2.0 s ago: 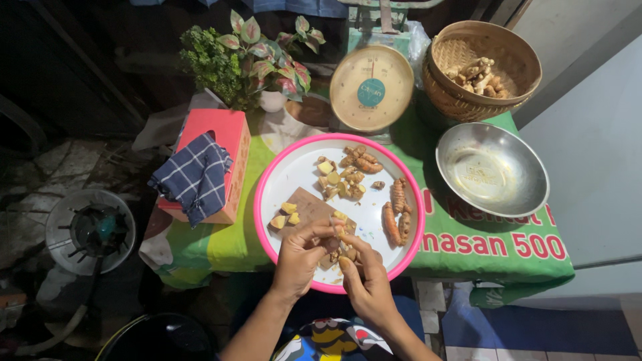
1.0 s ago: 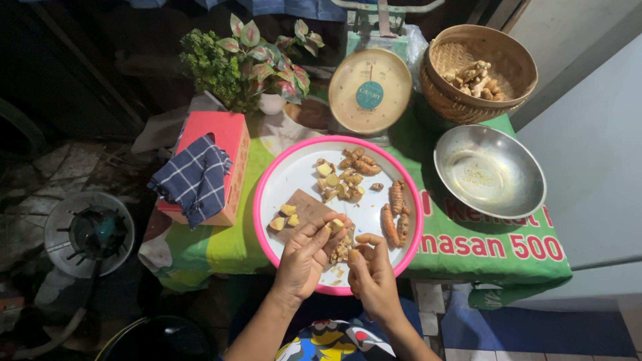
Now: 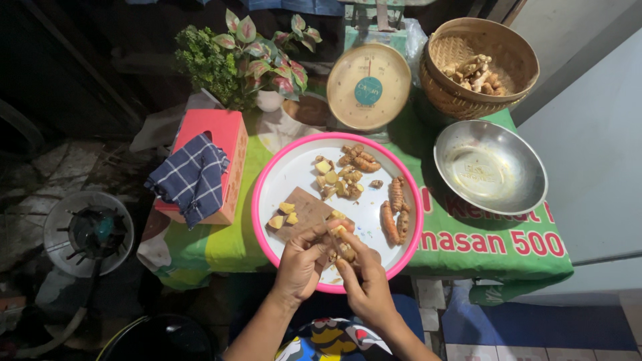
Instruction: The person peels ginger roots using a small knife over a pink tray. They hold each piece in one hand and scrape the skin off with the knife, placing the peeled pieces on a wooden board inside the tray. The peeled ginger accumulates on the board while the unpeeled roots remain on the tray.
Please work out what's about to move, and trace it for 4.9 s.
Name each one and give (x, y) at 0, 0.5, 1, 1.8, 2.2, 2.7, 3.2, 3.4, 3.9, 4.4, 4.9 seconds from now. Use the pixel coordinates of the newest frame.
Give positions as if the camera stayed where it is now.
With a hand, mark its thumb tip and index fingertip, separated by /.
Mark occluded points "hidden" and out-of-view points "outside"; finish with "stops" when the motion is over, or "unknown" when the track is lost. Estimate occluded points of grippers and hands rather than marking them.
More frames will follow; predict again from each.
left hand: (331, 242)/(338, 224) (322, 224)/(335, 218) (328, 244)/(336, 219) (324, 235)/(325, 216) (328, 235)/(329, 223) (329, 236)/(332, 223) (333, 240)/(334, 230) (334, 239)/(334, 228) (330, 231)/(328, 220) (334, 237)/(333, 223) (334, 238)/(334, 226)
right hand: (341, 264)/(344, 232) (349, 256)/(345, 225) (347, 267)/(345, 234) (344, 261)/(343, 234) (342, 261)/(344, 226) (340, 258)/(338, 222) (339, 256)/(339, 224) (340, 252)/(341, 224) (341, 255)/(342, 221) (339, 251)/(343, 220) (346, 253)/(347, 221)

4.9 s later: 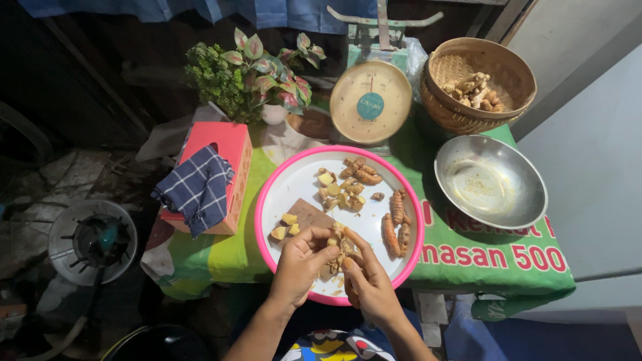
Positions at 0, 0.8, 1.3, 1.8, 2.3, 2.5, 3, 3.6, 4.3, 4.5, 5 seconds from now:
right hand: (347, 263)/(348, 232) (364, 253)/(350, 245) (349, 265)/(352, 232) (348, 267)/(351, 232) (342, 264)/(347, 234) (343, 267)/(347, 237) (347, 267)/(348, 237) (348, 260)/(344, 234) (346, 257)/(342, 234) (352, 256)/(343, 234) (345, 265)/(344, 238)

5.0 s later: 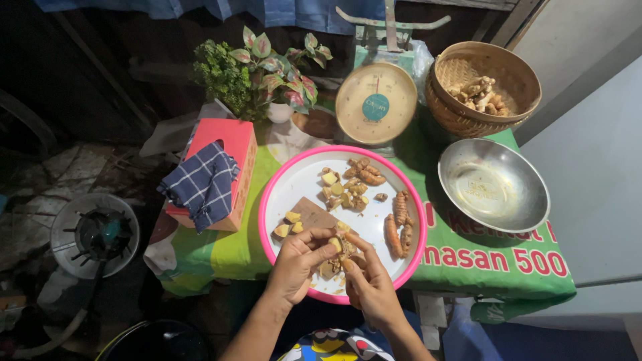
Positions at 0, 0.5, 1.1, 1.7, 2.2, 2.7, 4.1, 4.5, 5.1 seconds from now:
small knife: (354, 269) (352, 271) (358, 269) (353, 275) (349, 280) (348, 281) (359, 270) (359, 272) (356, 275)
right hand: (348, 265)/(348, 238) (351, 266)/(348, 240) (357, 258)/(353, 251) (346, 271)/(341, 245) (345, 279)/(339, 251) (350, 277)/(338, 253) (364, 261)/(355, 245) (353, 269)/(354, 249) (345, 274)/(343, 242)

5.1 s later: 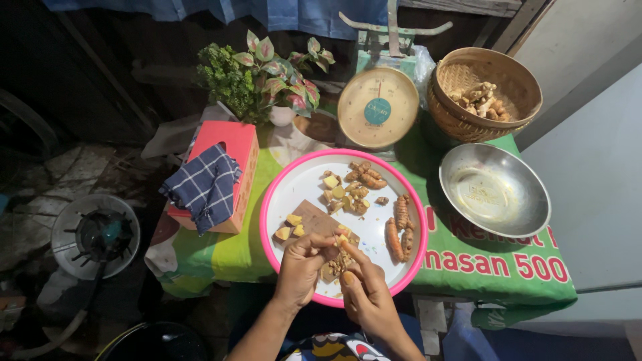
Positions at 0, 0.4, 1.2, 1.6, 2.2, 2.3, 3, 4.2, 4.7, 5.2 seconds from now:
small knife: (356, 276) (353, 276) (352, 272) (351, 271) (351, 275) (350, 275) (351, 273) (368, 268) (358, 258) (357, 258)
left hand: (332, 250)/(332, 241) (338, 248)/(337, 243) (341, 251)/(341, 244) (341, 253)/(342, 246) (338, 251)/(338, 245) (335, 250)/(337, 241) (339, 251)/(339, 246) (340, 236)/(342, 227) (341, 241)/(341, 231) (342, 242)/(342, 234)
right hand: (346, 275)/(344, 243) (349, 275)/(348, 241) (346, 267)/(349, 236) (348, 268)/(347, 242) (345, 266)/(344, 240) (344, 269)/(343, 239) (347, 265)/(345, 241) (370, 253)/(366, 244) (354, 263)/(357, 233) (354, 263)/(354, 237)

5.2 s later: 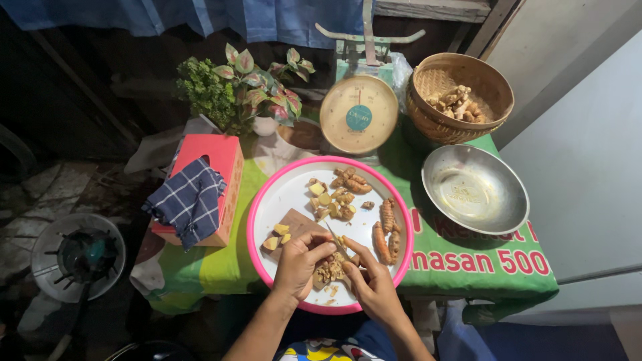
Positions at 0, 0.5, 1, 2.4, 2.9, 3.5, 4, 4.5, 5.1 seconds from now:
small knife: (347, 261) (346, 260) (348, 260) (366, 257) (367, 255) (360, 256) (356, 261) (358, 267) (359, 269)
small ginger piece: (335, 244) (336, 244) (330, 241) (345, 236) (347, 235) (341, 239) (338, 242) stops
left hand: (332, 246)/(331, 238) (331, 246)/(331, 241) (329, 246)/(332, 238) (351, 238)/(350, 230) (351, 237)/(349, 229) (346, 241)/(345, 233) (345, 244)/(343, 235) (346, 249)/(345, 240) (345, 249)/(344, 241)
right hand: (345, 266)/(343, 241) (345, 265)/(342, 243) (345, 266)/(341, 242) (360, 254)/(355, 234) (365, 247)/(357, 230) (361, 253)/(354, 233) (355, 259)/(349, 238) stops

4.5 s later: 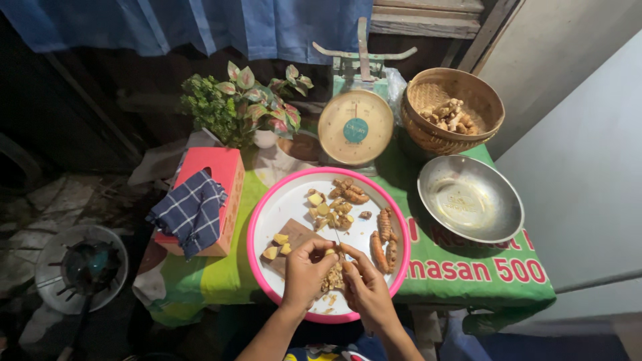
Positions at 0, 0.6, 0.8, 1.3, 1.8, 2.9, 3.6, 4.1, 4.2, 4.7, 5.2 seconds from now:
small knife: (347, 272) (348, 274) (346, 274) (347, 274) (347, 272) (355, 263) (351, 272) (345, 278) (341, 277) (360, 271) (357, 290)
small ginger piece: (330, 252) (328, 253) (327, 252) (327, 251) (326, 250) (330, 243) (330, 243) (328, 249) (325, 248) (294, 239) hidden
left hand: (336, 255)/(335, 246) (335, 255)/(333, 247) (334, 254)/(334, 246) (333, 253)/(332, 245) (333, 252)/(331, 244) (337, 249)/(335, 238) (327, 247)/(326, 238) (320, 252)/(322, 245) (319, 252)/(321, 245) (298, 245)/(296, 231) (300, 243)/(295, 228)
right hand: (347, 264)/(338, 247) (347, 267)/(338, 247) (346, 269)/(341, 247) (346, 267)/(337, 248) (345, 266)/(338, 246) (354, 255)/(344, 239) (351, 260)/(348, 251) (344, 264)/(335, 245) (341, 268)/(334, 247) (364, 256)/(353, 247) (343, 273)/(346, 260)

